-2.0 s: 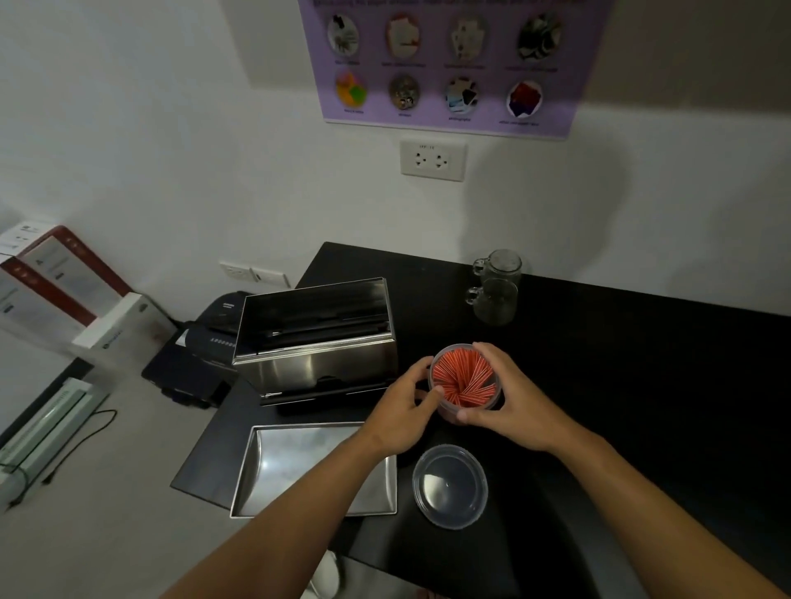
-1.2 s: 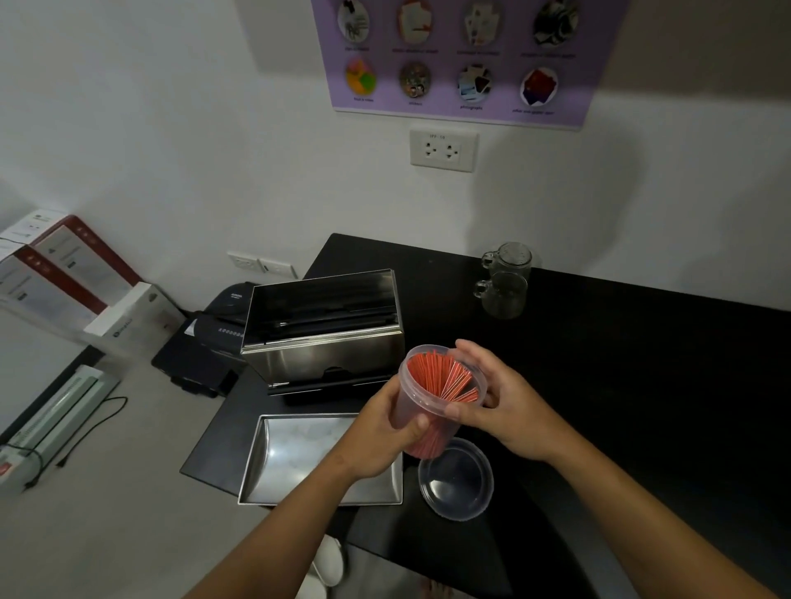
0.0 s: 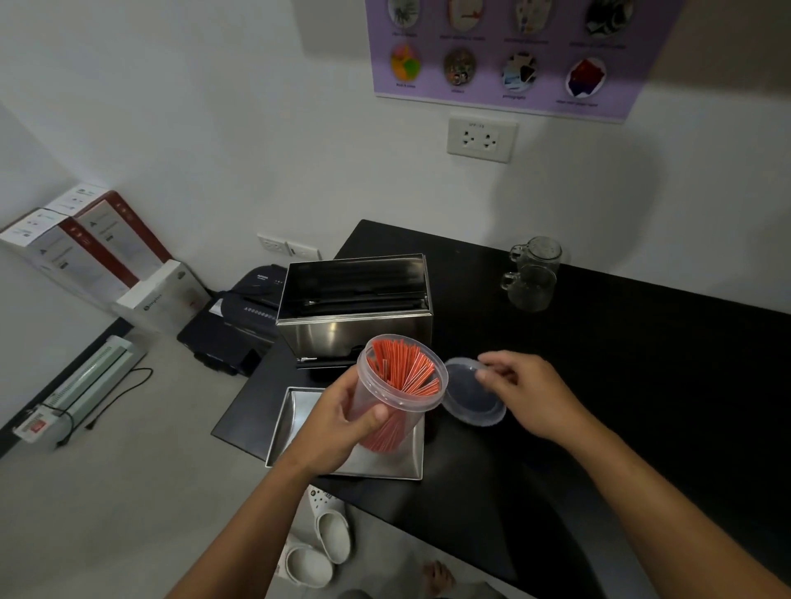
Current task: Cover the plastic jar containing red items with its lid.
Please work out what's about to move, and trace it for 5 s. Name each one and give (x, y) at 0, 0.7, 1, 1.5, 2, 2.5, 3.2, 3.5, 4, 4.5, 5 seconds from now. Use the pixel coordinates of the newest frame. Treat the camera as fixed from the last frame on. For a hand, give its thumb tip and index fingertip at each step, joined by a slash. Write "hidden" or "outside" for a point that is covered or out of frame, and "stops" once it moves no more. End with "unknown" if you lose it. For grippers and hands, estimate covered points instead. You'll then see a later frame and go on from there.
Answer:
clear plastic jar of red sticks: (395, 393) (344, 384) (357, 391) (364, 399) (347, 407) (355, 404) (347, 399) (352, 401) (345, 400) (337, 417) (329, 404)
round clear plastic lid: (472, 392) (374, 352) (380, 367) (388, 369) (372, 393) (385, 395) (378, 388) (379, 390) (365, 388) (354, 408) (334, 384)
left hand: (393, 399)/(393, 358) (351, 380)/(352, 338) (364, 390)/(363, 351) (362, 383)/(362, 349) (328, 362)/(353, 369) (336, 360)/(348, 374) (301, 347)/(342, 361) (323, 360)/(342, 370) (313, 371)/(328, 375) (320, 369)/(348, 376) (297, 378)/(328, 375)
right hand: (479, 371)/(475, 352) (386, 389)/(381, 366) (375, 387)/(378, 357) (379, 392)/(371, 319) (358, 423)/(354, 329) (368, 412)/(371, 333) (360, 406)/(360, 321) (362, 397)/(365, 325) (355, 390)/(358, 328) (339, 437)/(334, 340) (332, 386)/(347, 321)

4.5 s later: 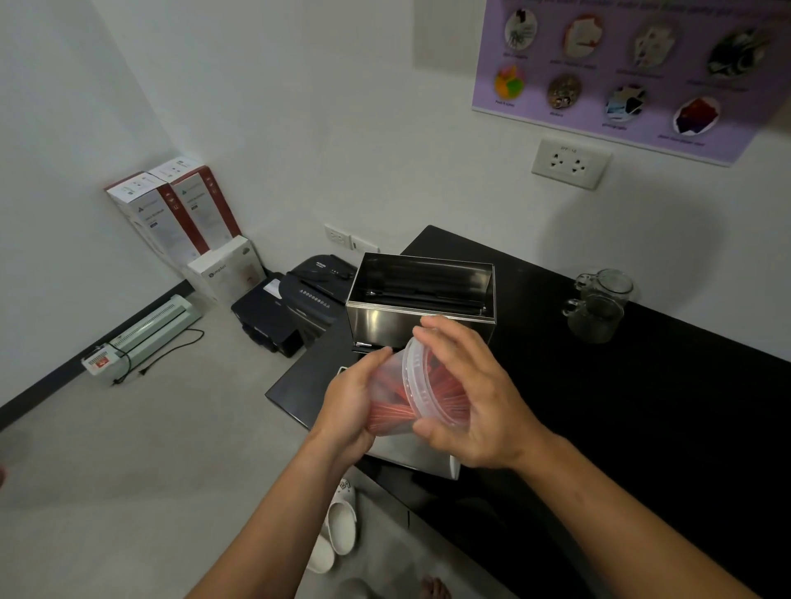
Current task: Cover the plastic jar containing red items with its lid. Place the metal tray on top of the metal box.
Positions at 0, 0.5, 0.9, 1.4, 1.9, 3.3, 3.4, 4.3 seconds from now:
clear plastic jar of red sticks: (407, 394) (399, 381) (411, 379) (412, 358) (408, 368) (544, 400) stops
round clear plastic lid: (436, 384) (419, 359) (426, 362) (414, 346) (410, 356) (550, 391) stops
shiny metal tray: (397, 442) (397, 442) (397, 442) (397, 442) (397, 442) (397, 442) (397, 442) (399, 419)
left hand: (389, 351)/(413, 363) (367, 354)/(392, 359) (357, 352)/(378, 356) (381, 348)/(384, 331) (365, 343)/(385, 347) (510, 383)/(514, 375) (511, 383)/(514, 376) (353, 389)/(347, 372)
right hand: (411, 410)/(416, 323) (416, 361)/(426, 310) (450, 342)/(433, 359) (451, 325)/(434, 330) (446, 332)/(432, 351) (581, 383)/(567, 384) (583, 384)/(569, 384) (448, 399)/(451, 382)

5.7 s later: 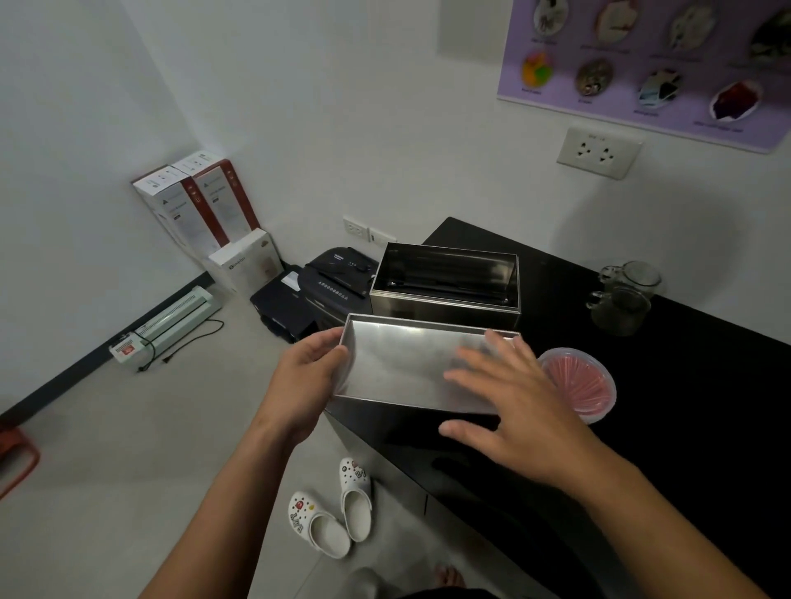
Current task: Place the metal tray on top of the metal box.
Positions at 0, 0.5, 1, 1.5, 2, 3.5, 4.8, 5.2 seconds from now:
shiny metal tray: (423, 366) (428, 369) (457, 321) (450, 260) (437, 242) (445, 260) (453, 264) (448, 267)
left hand: (341, 352)/(359, 333) (353, 334)/(365, 326) (366, 281)/(377, 319) (369, 255)/(387, 264) (377, 248)/(379, 275) (388, 257)/(389, 259) (432, 262)/(410, 246) (482, 285)/(465, 254)
right hand: (443, 424)/(440, 370) (472, 397)/(479, 410) (518, 313)/(511, 306) (513, 267)/(516, 242) (493, 226)/(487, 230) (496, 244)/(508, 235) (509, 267)/(514, 254) (503, 282)/(516, 258)

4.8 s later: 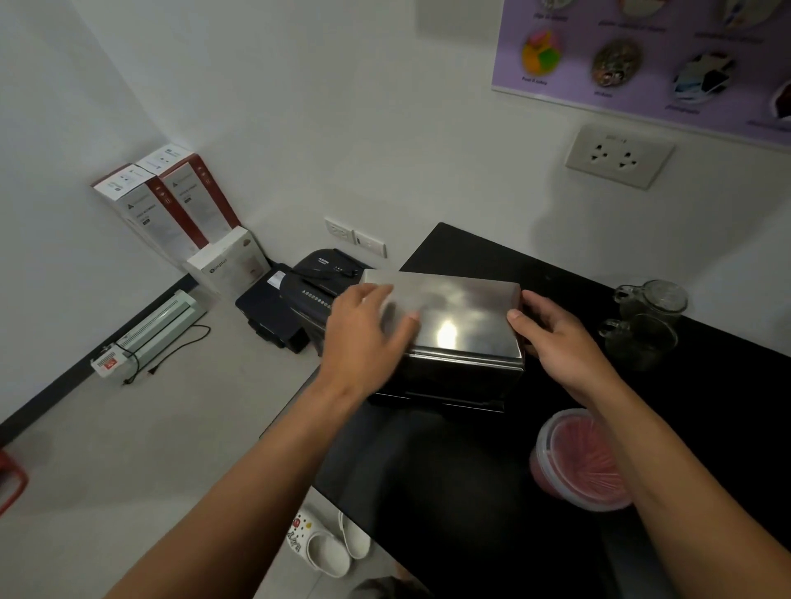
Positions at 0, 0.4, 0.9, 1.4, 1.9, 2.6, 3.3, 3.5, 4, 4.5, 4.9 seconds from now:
stainless steel box: (441, 369) (441, 369) (441, 369) (441, 369) (441, 369) (441, 369) (441, 369) (441, 369) (441, 369) (441, 369) (425, 367)
left hand: (415, 313)/(388, 286) (476, 338)/(456, 294) (481, 340)/(460, 298) (498, 368)/(478, 315) (487, 372)/(483, 325) (470, 279)/(469, 273) (371, 269)/(374, 256) (357, 288)/(374, 288) (358, 289)/(376, 304) (360, 318)/(362, 292) (362, 326)/(371, 309)
right hand: (510, 312)/(515, 288) (503, 330)/(518, 293) (505, 331)/(521, 296) (510, 331)/(514, 305) (511, 341)/(502, 313) (506, 275)/(500, 277) (437, 274)/(436, 262) (381, 263)/(393, 285) (371, 263)/(382, 285) (431, 332)/(430, 304) (496, 337)/(533, 292)

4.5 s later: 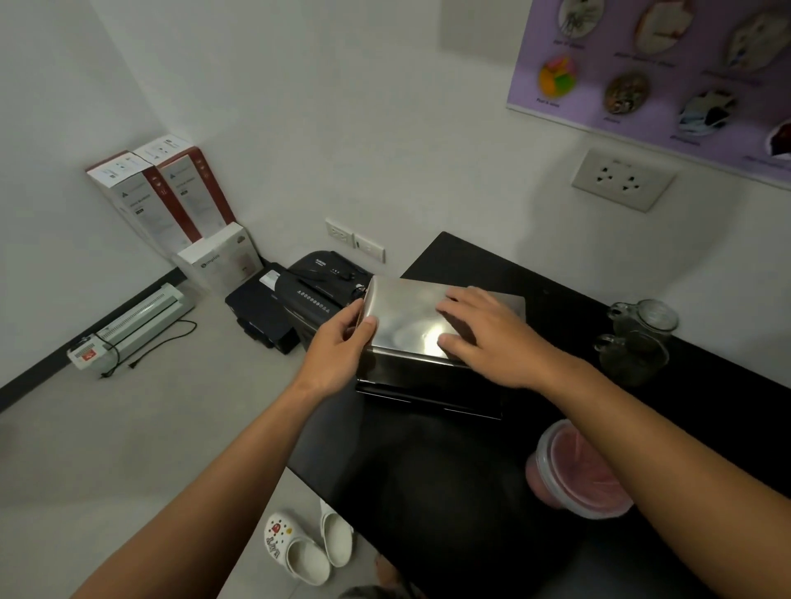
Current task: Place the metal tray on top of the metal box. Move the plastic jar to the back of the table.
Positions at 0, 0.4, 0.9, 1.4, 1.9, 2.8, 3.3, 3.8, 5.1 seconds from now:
clear plastic jar of red sticks: (575, 472) (575, 472) (575, 472) (575, 472) (575, 472) (575, 472) (575, 472) (581, 471) (584, 305)
round clear plastic lid: (587, 468) (587, 468) (587, 468) (587, 468) (587, 468) (587, 468) (587, 468) (589, 466) (590, 292)
shiny metal tray: (442, 322) (442, 323) (449, 310) (479, 246) (487, 224) stops
stainless steel box: (434, 372) (435, 369) (441, 355) (466, 286) (475, 261) stops
left hand: (369, 319)/(373, 294) (372, 327)/(382, 311) (382, 303)/(391, 293) (417, 238)/(423, 236) (430, 214)/(438, 213) (417, 209)/(406, 203) (465, 320)/(466, 300) (575, 485)/(546, 412) (575, 309)/(575, 283)
right hand: (441, 336)/(439, 309) (503, 345)/(539, 303) (501, 328)/(499, 323) (520, 272)/(516, 279) (524, 244)/(523, 252) (548, 247)/(555, 256) (587, 368)/(579, 329) (621, 506)/(603, 435) (605, 319)/(608, 282)

